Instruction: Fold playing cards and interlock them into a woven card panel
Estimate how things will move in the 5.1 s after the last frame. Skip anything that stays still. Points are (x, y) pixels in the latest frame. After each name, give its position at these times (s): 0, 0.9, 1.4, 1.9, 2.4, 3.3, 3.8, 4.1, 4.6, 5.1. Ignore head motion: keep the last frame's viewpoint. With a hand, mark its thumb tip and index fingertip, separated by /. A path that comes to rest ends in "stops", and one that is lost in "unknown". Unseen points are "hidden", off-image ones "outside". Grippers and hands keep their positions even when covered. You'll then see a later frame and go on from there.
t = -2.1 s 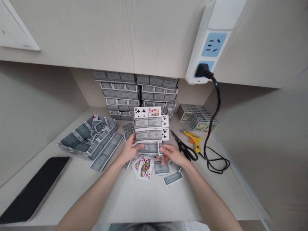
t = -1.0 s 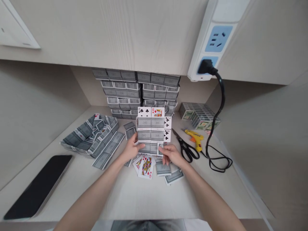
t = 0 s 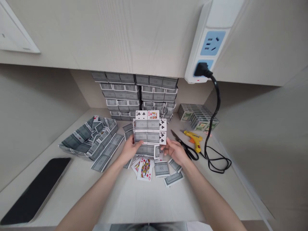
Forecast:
woven playing card panel: (147, 135) (150, 140) (153, 141) (153, 141) (148, 146) (148, 156) (148, 155) (148, 157) (149, 156) (152, 158)
left hand: (144, 141)/(140, 135) (149, 146)/(144, 136) (152, 148)/(148, 136) (151, 148)/(149, 137) (144, 142)/(141, 134) (149, 146)/(146, 139) (148, 145)/(145, 138) (149, 146)/(146, 138) (149, 146)/(146, 138) (151, 147)/(148, 139)
right hand: (167, 140)/(162, 144) (162, 146)/(160, 151) (160, 145)/(165, 153) (162, 143)/(161, 146) (159, 147)/(156, 148) (162, 146)/(161, 149) (164, 146)/(162, 146) (163, 147)/(162, 148) (161, 145)/(163, 150) (166, 140)/(161, 145)

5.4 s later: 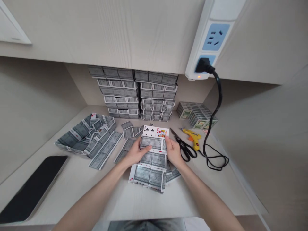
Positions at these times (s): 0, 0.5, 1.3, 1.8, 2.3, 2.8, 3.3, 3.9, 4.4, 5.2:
woven playing card panel: (152, 157) (150, 154) (150, 151) (148, 149) (145, 146) (142, 143) (140, 141) (151, 153) (152, 151) (152, 143)
left hand: (152, 146)/(149, 137) (149, 143)/(146, 136) (148, 142)/(144, 136) (146, 140)/(141, 135) (142, 138)/(138, 133) (139, 135)/(133, 131) (136, 134)/(131, 130) (139, 133)/(148, 138) (143, 137)/(148, 144) (145, 139)/(147, 144)
right hand: (165, 138)/(162, 146) (164, 139)/(162, 151) (161, 140)/(161, 151) (158, 143)/(164, 153) (156, 145)/(162, 155) (155, 147)/(156, 157) (154, 152)/(156, 157) (163, 139)/(156, 142) (163, 138)/(159, 143) (162, 140)/(160, 147)

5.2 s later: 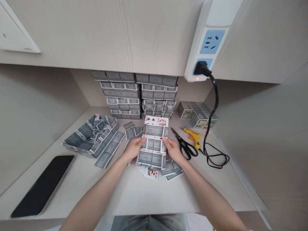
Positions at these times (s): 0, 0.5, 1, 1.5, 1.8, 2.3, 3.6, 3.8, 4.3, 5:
woven playing card panel: (154, 142) (155, 138) (157, 132) (158, 130) (157, 127) (160, 125) (157, 128) (157, 131) (158, 126) (151, 131)
left hand: (147, 139)/(149, 143) (148, 142)/(149, 144) (145, 137)/(150, 140) (149, 141)/(150, 144) (148, 140)/(149, 143) (153, 149)/(152, 144) (150, 141)/(147, 137) (155, 149)/(151, 141) (157, 149)/(153, 148) (140, 139)/(143, 134)
right hand: (164, 139)/(162, 145) (164, 139)/(165, 147) (165, 139)/(164, 145) (168, 136)/(160, 144) (162, 141)/(162, 145) (163, 140)/(163, 145) (160, 149)/(158, 146) (160, 146)/(158, 148) (157, 148)/(162, 147) (159, 151)/(161, 150)

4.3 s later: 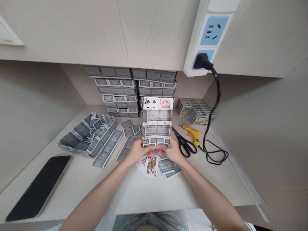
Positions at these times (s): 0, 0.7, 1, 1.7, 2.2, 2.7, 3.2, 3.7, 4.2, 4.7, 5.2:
woven playing card panel: (157, 124) (149, 130) (147, 129) (150, 141) (152, 149) (158, 171) (158, 170) (159, 171) (159, 168) (158, 170) (159, 172)
left hand: (155, 148)/(152, 147) (138, 138)/(141, 133) (138, 134)/(137, 132) (132, 130)/(136, 132) (141, 138)/(141, 138) (150, 146)/(148, 147) (148, 145)/(149, 144) (149, 146)/(152, 146) (162, 155)/(156, 140) (149, 145)/(149, 147) (152, 143)/(151, 142)
right hand: (156, 146)/(161, 145) (158, 150)/(160, 148) (168, 135)/(168, 136) (165, 141)/(164, 138) (171, 135)/(161, 137) (154, 151)/(155, 156) (153, 148)/(156, 153) (153, 146)/(155, 152) (158, 139)/(159, 146) (153, 147)/(155, 150) (155, 142)/(159, 149)

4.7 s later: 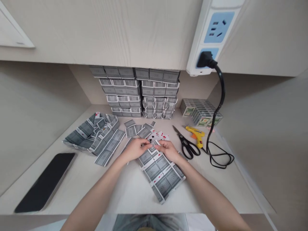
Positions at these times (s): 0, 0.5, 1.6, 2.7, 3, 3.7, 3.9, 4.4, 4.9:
woven playing card panel: (159, 171) (160, 173) (150, 167) (147, 178) (147, 175) (145, 174) (146, 175) (146, 162) (153, 143)
left hand: (151, 145)/(151, 147) (153, 143)/(153, 142) (149, 141)/(149, 140) (151, 149)/(153, 152) (150, 145)/(156, 145) (154, 143)/(155, 149) (155, 144)/(150, 152) (142, 130)/(151, 136) (144, 137)/(142, 129)
right hand: (155, 147)/(156, 150) (157, 142)/(161, 149) (159, 144)/(156, 141) (156, 151)/(157, 160) (156, 150)/(156, 157) (155, 148)/(156, 154) (155, 148)/(158, 155) (159, 142)/(157, 145) (169, 134)/(167, 132)

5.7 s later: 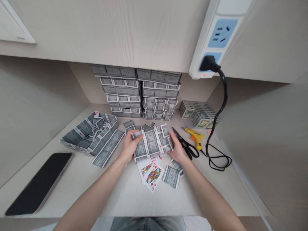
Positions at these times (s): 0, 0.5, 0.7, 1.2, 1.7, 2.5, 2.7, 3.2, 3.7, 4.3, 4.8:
woven playing card panel: (152, 142) (156, 146) (152, 152) (157, 145) (149, 137) (150, 141) (157, 129) (152, 133) (154, 137) (154, 141) (155, 142)
left hand: (143, 134)/(138, 132) (143, 134)/(144, 129) (144, 135)/(144, 130) (147, 138)/(141, 126) (144, 144)/(149, 135) (133, 127)/(141, 129) (139, 131)/(144, 130) (140, 131)/(141, 128) (142, 135)/(144, 135) (143, 133)/(139, 125) (140, 133)/(140, 126)
right hand: (171, 132)/(164, 135) (166, 138)/(165, 135) (161, 142)/(159, 139) (163, 141)/(167, 134) (160, 149)/(154, 142) (170, 136)/(171, 133) (175, 134)/(178, 134) (172, 134)/(167, 136) (173, 133)/(170, 133) (172, 134)/(172, 126) (171, 135)/(169, 130)

